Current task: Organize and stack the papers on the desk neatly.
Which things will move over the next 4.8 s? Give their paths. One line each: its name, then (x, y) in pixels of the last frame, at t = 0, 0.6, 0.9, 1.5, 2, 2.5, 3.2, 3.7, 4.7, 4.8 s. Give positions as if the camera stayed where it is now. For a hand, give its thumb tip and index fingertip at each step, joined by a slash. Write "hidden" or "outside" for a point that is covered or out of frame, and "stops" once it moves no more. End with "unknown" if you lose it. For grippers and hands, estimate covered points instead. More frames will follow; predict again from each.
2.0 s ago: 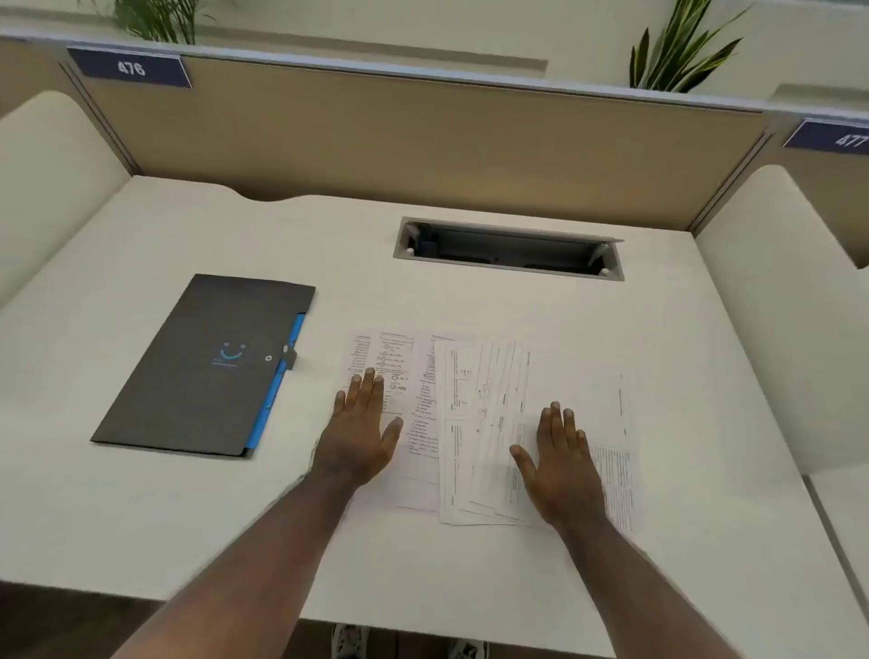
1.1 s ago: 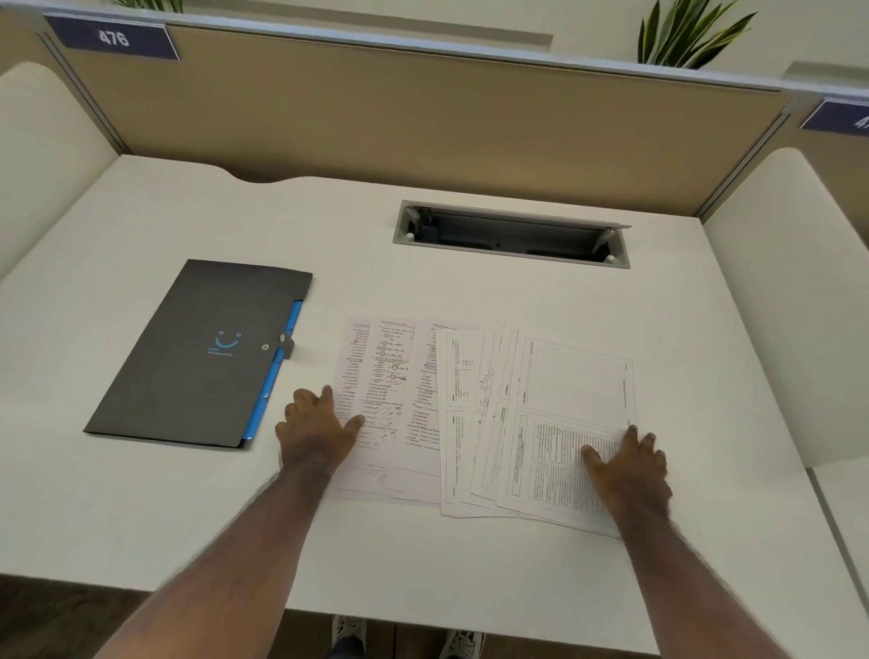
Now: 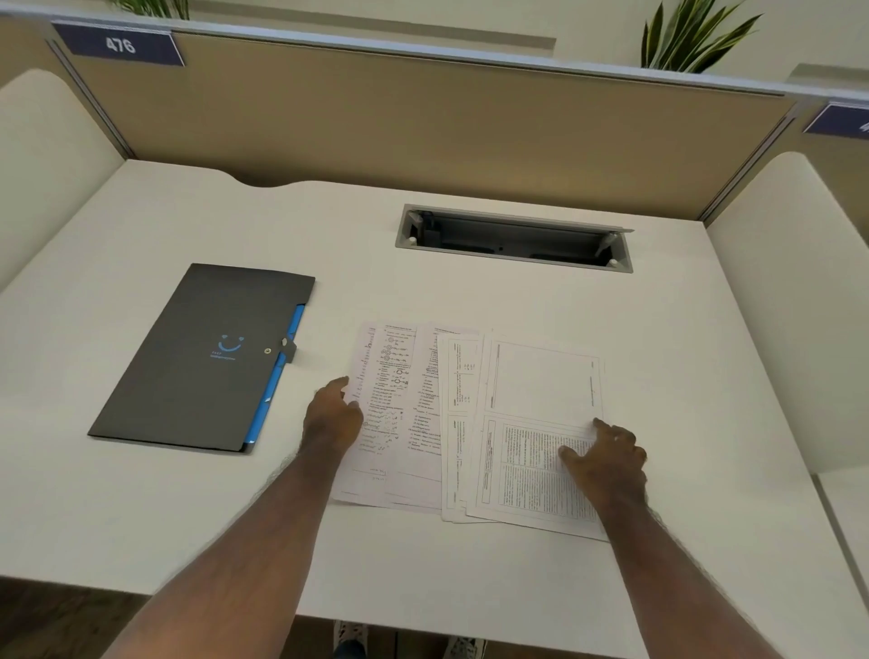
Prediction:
stack of printed papers: (475, 424) (470, 422) (469, 421) (459, 414) (477, 404) (488, 342) (494, 358) (489, 366) stops
left hand: (351, 400)/(343, 379) (372, 400)/(376, 385) (378, 399)/(393, 389) (413, 400)/(406, 388) (425, 385)/(429, 367) (435, 346)/(437, 321) (463, 356)/(453, 322) (451, 355)/(444, 334) stops
right hand: (563, 449)/(599, 426) (543, 449)/(564, 416) (523, 446)/(542, 410) (502, 443)/(518, 410) (527, 408)/(520, 395) (531, 365)/(540, 350) (519, 379)/(529, 347) (519, 376)/(531, 345) (516, 372)/(523, 348) (514, 376)/(521, 351)

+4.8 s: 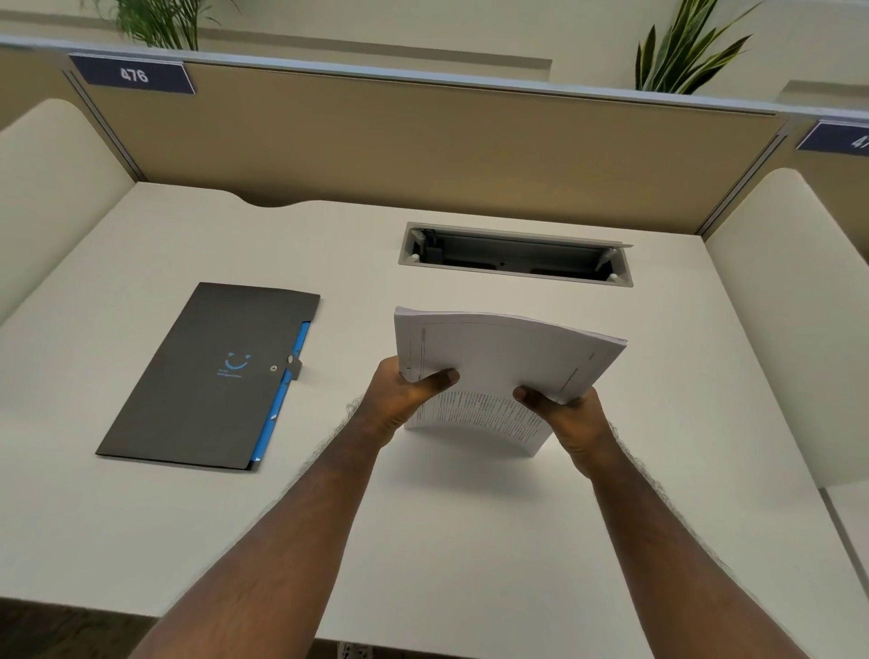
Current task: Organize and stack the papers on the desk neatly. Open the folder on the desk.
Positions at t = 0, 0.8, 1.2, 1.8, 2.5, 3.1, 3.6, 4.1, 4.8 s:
stack of printed papers: (490, 382) (476, 395) (470, 418) stops
dark gray expanding folder with blue dividers: (217, 372) (217, 372) (217, 372) (217, 372) (217, 372) (217, 372) (217, 371) (209, 359) (214, 355)
left hand: (459, 373)/(451, 351) (417, 371)/(425, 368) (420, 398)/(431, 389) (403, 396)/(402, 378) (279, 383)/(267, 341) (260, 408)/(232, 377) (268, 422)/(245, 383) (247, 386)/(264, 336) (149, 318)/(173, 291)
right hand: (518, 392)/(525, 367) (515, 374)/(515, 370) (515, 405)/(518, 401) (518, 415)/(533, 394) (407, 401)/(431, 363) (303, 389)/(322, 356) (292, 359)/(300, 376) (293, 339)/(283, 342) (302, 302)/(288, 318)

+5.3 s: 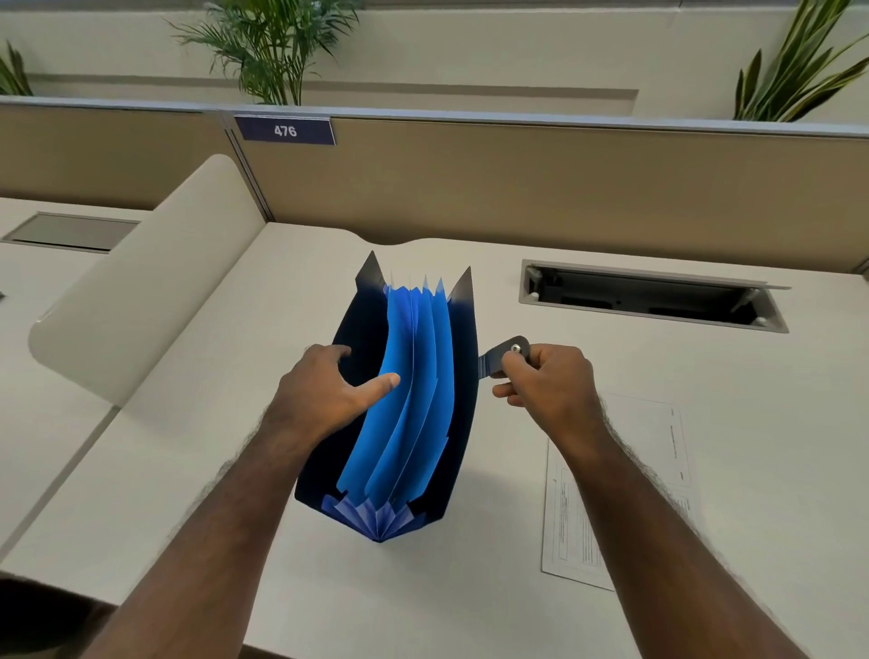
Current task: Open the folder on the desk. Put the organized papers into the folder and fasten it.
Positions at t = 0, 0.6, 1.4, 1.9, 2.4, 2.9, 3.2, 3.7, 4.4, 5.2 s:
stack of printed papers: (631, 476) (631, 476) (621, 478) (620, 479) (620, 478) (618, 477) (619, 477) (631, 474) (558, 366) (474, 398)
dark gray expanding folder with blue dividers: (401, 401) (414, 403) (436, 413) (435, 413) (431, 410) (431, 409) (428, 409) (435, 412) (443, 418) (453, 419)
left hand: (395, 376)/(347, 349) (364, 375)/(372, 326) (385, 383)/(406, 354) (386, 380)/(402, 352) (383, 378)/(398, 350) (381, 377)/(398, 350) (380, 377)/(397, 350) (388, 379)/(405, 351) (422, 385)/(429, 356) (437, 387)/(436, 356)
right hand: (509, 351)/(504, 372) (513, 368)/(507, 377) (623, 549)/(712, 542) (624, 544)/(720, 547) (622, 543)/(713, 549) (624, 547)/(717, 545) (637, 542)/(709, 545) (690, 525)/(691, 513) (613, 417)/(620, 401) (491, 433)/(495, 415)

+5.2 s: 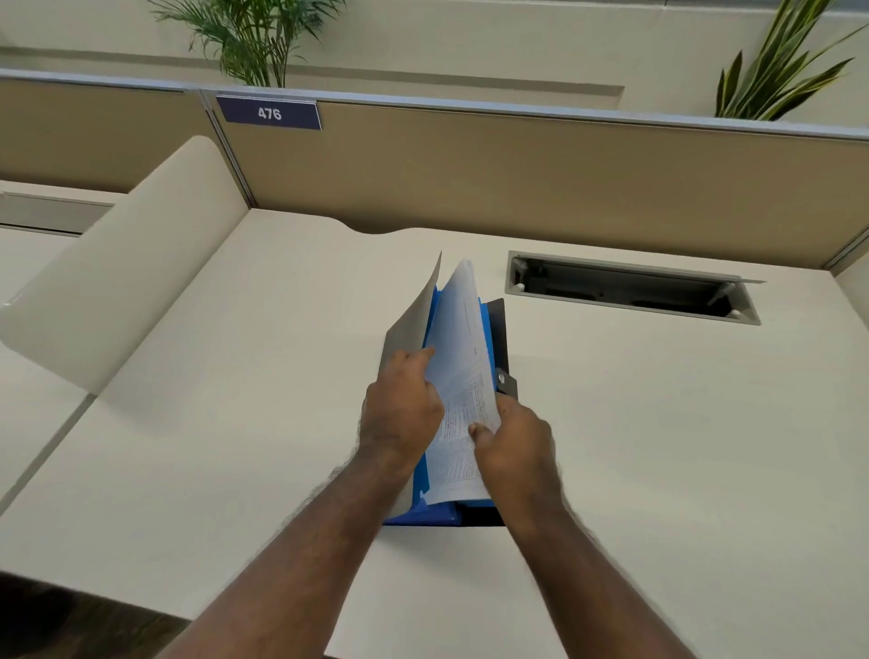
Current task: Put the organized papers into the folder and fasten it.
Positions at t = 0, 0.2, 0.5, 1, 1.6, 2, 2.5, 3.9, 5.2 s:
stack of printed papers: (460, 385) (452, 385) (452, 370) (481, 407) hidden hidden hidden hidden hidden
dark gray expanding folder with blue dividers: (440, 405) (443, 405) (439, 405) (420, 421) (424, 428) (423, 429) (422, 429) (426, 425) (391, 310)
left hand: (424, 373)/(423, 343) (432, 377)/(427, 346) (437, 377)/(427, 345) (469, 416)/(459, 368) (478, 450)/(471, 419) (465, 457)/(465, 421) (464, 457)/(461, 421) (348, 445)/(353, 447) (316, 330)/(334, 326)
right hand: (477, 418)/(481, 401) (441, 403)/(452, 391) (464, 389)/(453, 405) (469, 448)/(476, 464) (513, 462)/(502, 423) (491, 465)/(483, 422) (488, 445)/(483, 418) (483, 467)/(487, 467) (429, 351)/(448, 331)

